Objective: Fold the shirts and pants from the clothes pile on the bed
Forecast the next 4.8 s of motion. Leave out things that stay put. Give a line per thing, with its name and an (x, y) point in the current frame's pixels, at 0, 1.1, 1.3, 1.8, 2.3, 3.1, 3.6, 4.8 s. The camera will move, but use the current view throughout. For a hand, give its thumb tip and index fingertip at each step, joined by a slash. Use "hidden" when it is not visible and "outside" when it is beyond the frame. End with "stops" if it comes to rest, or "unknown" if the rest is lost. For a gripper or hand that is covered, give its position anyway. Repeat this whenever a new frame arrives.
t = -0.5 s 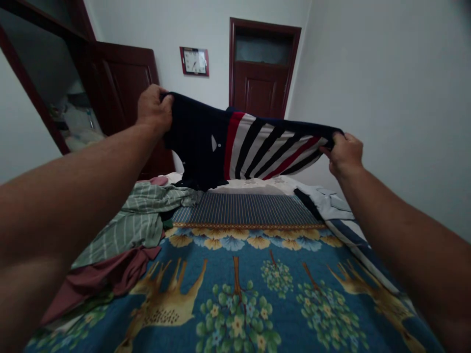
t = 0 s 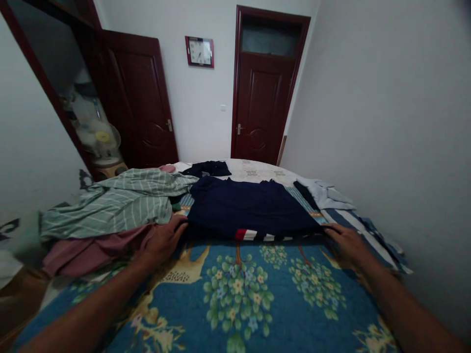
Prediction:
navy T-shirt with red and white stripes: (247, 209) (240, 239) (242, 236) (240, 242) (241, 234) (244, 235) (243, 231) (241, 228)
left hand: (187, 225)/(189, 223) (170, 287)/(171, 286) (192, 259)/(192, 247) (190, 272)/(189, 273) (174, 243)/(174, 235) (212, 292)/(225, 289) (229, 286)/(223, 294) (248, 291)/(255, 261)
right hand: (325, 229)/(321, 228) (352, 268)/(351, 269) (303, 252)/(296, 248) (235, 309)/(230, 309) (247, 263)/(244, 247) (310, 233)/(315, 228) (332, 238)/(335, 239) (360, 261)/(359, 261)

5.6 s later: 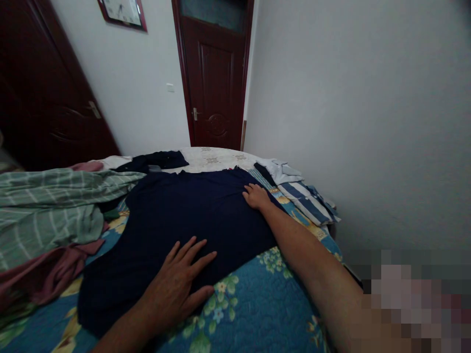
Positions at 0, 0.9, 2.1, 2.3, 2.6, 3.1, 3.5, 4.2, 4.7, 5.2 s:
left hand: (210, 289)/(217, 253) (247, 207)/(244, 197) (148, 201)/(148, 194) (185, 218)/(178, 203) (170, 230)/(155, 219) (128, 237)/(134, 220) (178, 229)/(176, 216) (177, 232)/(171, 218) unknown
right hand: (243, 193)/(245, 187) (254, 191)/(249, 189) (246, 190)/(247, 184) (225, 202)/(222, 191) (223, 206)/(222, 197) (240, 195)/(240, 190) (217, 211)/(213, 202) (224, 187)/(227, 181) (241, 181)/(245, 178) (239, 196)/(243, 189)

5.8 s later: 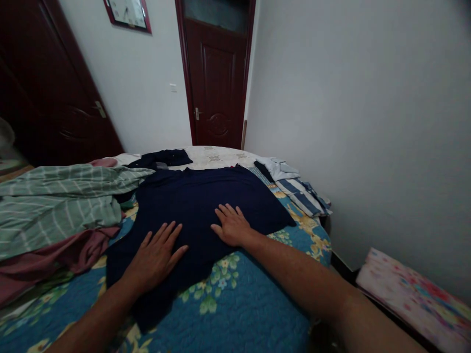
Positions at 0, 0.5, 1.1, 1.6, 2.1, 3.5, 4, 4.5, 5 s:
navy T-shirt with red and white stripes: (202, 214) (196, 216) (197, 216) (197, 215) (199, 215) (204, 219) (204, 219) (201, 197) (203, 196)
left hand: (184, 248)/(183, 227) (162, 251)/(160, 231) (155, 250)/(158, 235) (157, 250)/(159, 236) (163, 252)/(160, 234) (121, 291)/(138, 282) (125, 258)/(133, 257) (135, 218)/(136, 217) (125, 224)/(126, 214)
right hand: (211, 225)/(215, 210) (278, 205)/(276, 199) (295, 221)/(295, 224) (303, 221)/(302, 220) (275, 205)/(274, 196) (290, 223)/(286, 220) (282, 201)/(280, 203) (260, 184)/(261, 185) (267, 187)/(265, 187)

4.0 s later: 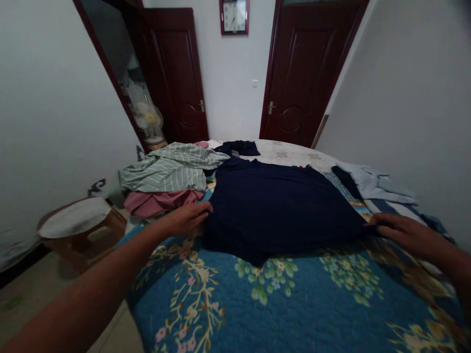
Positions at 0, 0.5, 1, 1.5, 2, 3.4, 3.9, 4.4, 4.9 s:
navy T-shirt with red and white stripes: (271, 210) (268, 188) (270, 187) (264, 205) (263, 206) (269, 203) stops
left hand: (208, 215)/(211, 217) (216, 188)/(215, 188) (209, 190)/(210, 183) (192, 223)/(196, 211) (215, 211)/(219, 198) (218, 197)/(222, 199) (222, 203)/(223, 191) (220, 196)/(219, 188) (216, 201)/(225, 192)
right hand: (375, 226)/(368, 227) (338, 194)/(338, 194) (348, 200)/(344, 198) (367, 221)/(356, 218) (354, 220)/(352, 213) (252, 208)/(247, 203) (260, 200)/(256, 199) (258, 201)/(254, 194) (258, 201)/(254, 193)

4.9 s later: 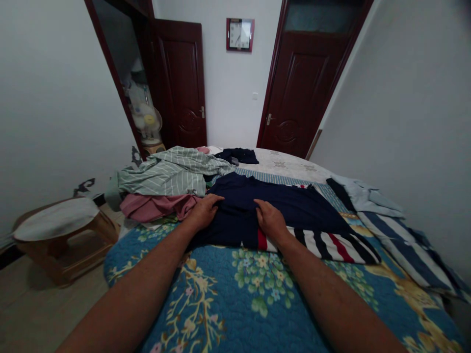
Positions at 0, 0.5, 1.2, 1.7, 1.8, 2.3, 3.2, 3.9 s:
left hand: (217, 208)/(225, 199) (220, 209)/(225, 202) (217, 201)/(221, 200) (212, 208)/(216, 200) (204, 209)/(205, 204) (193, 231)/(192, 232) (239, 221)/(236, 207) (237, 221)/(229, 205)
right hand: (258, 209)/(254, 201) (258, 213)/(255, 208) (259, 212)/(257, 208) (244, 224)/(241, 216) (240, 229)/(238, 220) (237, 235)/(237, 218) (241, 229)/(249, 209) (326, 226)/(332, 218)

